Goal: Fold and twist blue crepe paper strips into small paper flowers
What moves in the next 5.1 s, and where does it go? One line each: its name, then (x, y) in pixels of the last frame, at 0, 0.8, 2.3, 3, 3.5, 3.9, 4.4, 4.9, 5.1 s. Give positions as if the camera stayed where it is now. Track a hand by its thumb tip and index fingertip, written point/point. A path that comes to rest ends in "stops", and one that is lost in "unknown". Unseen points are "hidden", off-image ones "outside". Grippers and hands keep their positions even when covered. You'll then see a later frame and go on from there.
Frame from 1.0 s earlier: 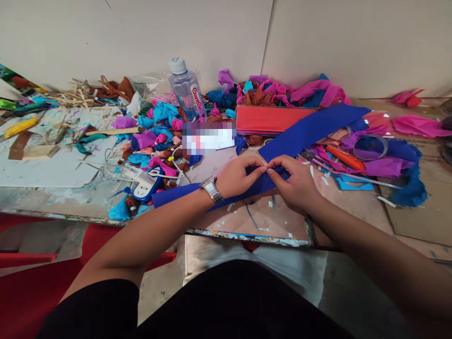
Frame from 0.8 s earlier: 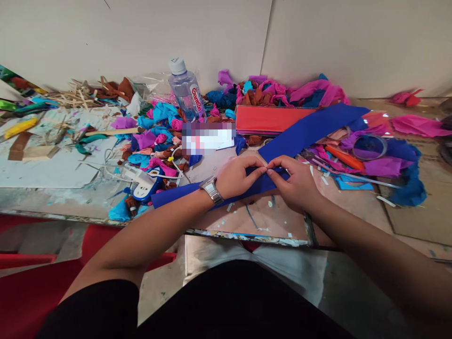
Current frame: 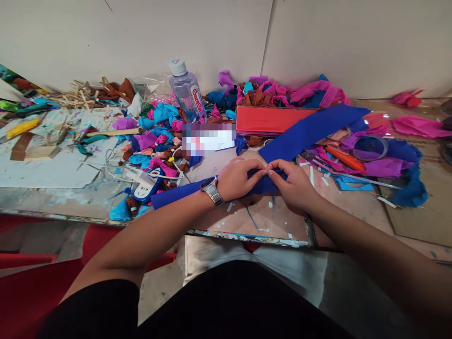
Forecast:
blue crepe paper strip: (260, 187) (261, 187) (252, 190) (250, 191) (246, 192) (248, 192) (250, 192) (252, 190) (250, 187)
left hand: (268, 171)/(266, 173) (269, 172)/(265, 173) (263, 172)/(263, 175) (264, 174)/(261, 179) (255, 177)/(257, 183) (264, 178)/(264, 180) (266, 175)/(267, 175) (265, 171)/(265, 175) (260, 166)/(258, 172)

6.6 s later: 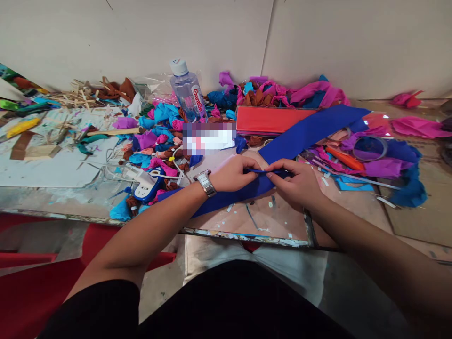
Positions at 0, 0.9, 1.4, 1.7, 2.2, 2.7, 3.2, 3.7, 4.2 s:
left hand: (258, 175)/(261, 179) (262, 176)/(261, 179) (259, 177)/(262, 176) (260, 176)/(260, 177) (265, 174)/(265, 169) (259, 175)/(261, 172) (268, 175)/(262, 172) stops

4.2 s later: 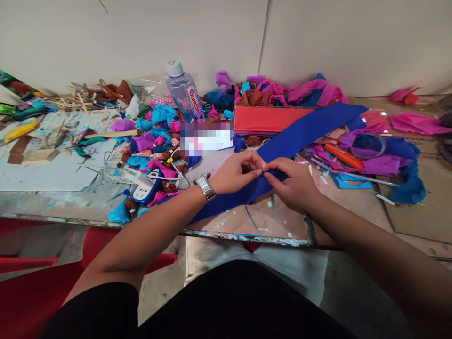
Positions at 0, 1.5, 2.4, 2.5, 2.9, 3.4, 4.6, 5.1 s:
blue crepe paper strip: (247, 190) (256, 186) (255, 186) (255, 186) (255, 186) (256, 185) (261, 182) (262, 181)

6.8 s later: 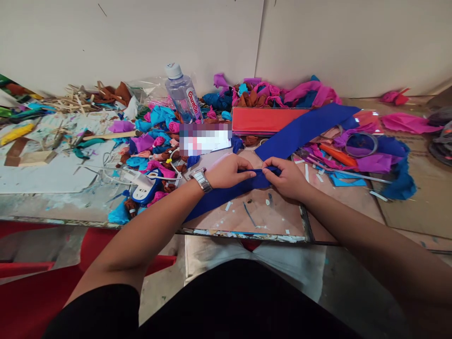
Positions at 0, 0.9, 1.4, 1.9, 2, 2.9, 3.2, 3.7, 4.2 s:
left hand: (256, 175)/(251, 179) (252, 180)/(249, 184) (248, 177)/(256, 181) (243, 176)/(250, 181) (247, 177)/(251, 181) (235, 176)/(251, 181) (238, 177)/(242, 184) (253, 174)/(244, 180) (257, 175)/(251, 181)
right hand: (263, 170)/(263, 172) (260, 176)/(257, 175) stops

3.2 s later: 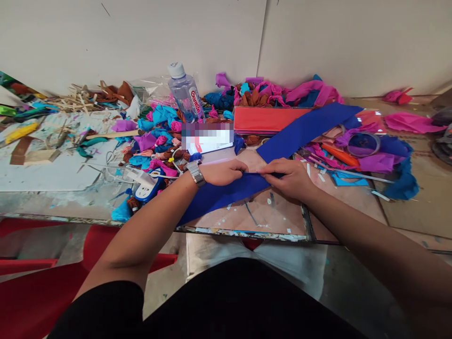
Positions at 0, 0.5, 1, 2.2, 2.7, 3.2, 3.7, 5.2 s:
blue crepe paper strip: (237, 189) (239, 188) (239, 189) (242, 190) (249, 189) (251, 188) (247, 189) (244, 188)
left hand: (240, 176)/(244, 183) (255, 172)/(246, 179) (259, 174)/(252, 180) (260, 172)/(254, 179) (263, 173)/(259, 178) (261, 174)/(259, 178) (259, 175)/(257, 180) (254, 181)/(254, 179)

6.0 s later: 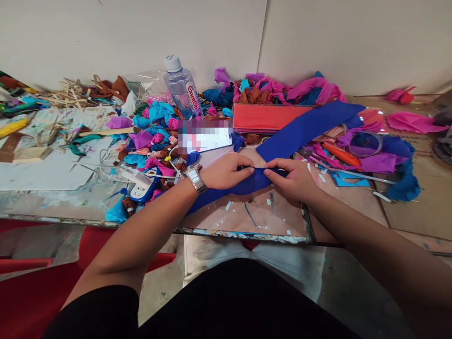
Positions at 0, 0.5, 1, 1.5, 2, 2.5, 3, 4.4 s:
left hand: (255, 171)/(248, 180) (254, 176)/(254, 182) (262, 175)/(253, 181) (261, 175)/(254, 180) (263, 176)/(254, 182) (263, 174)/(259, 179) (263, 174)/(260, 177) (257, 179)/(250, 185)

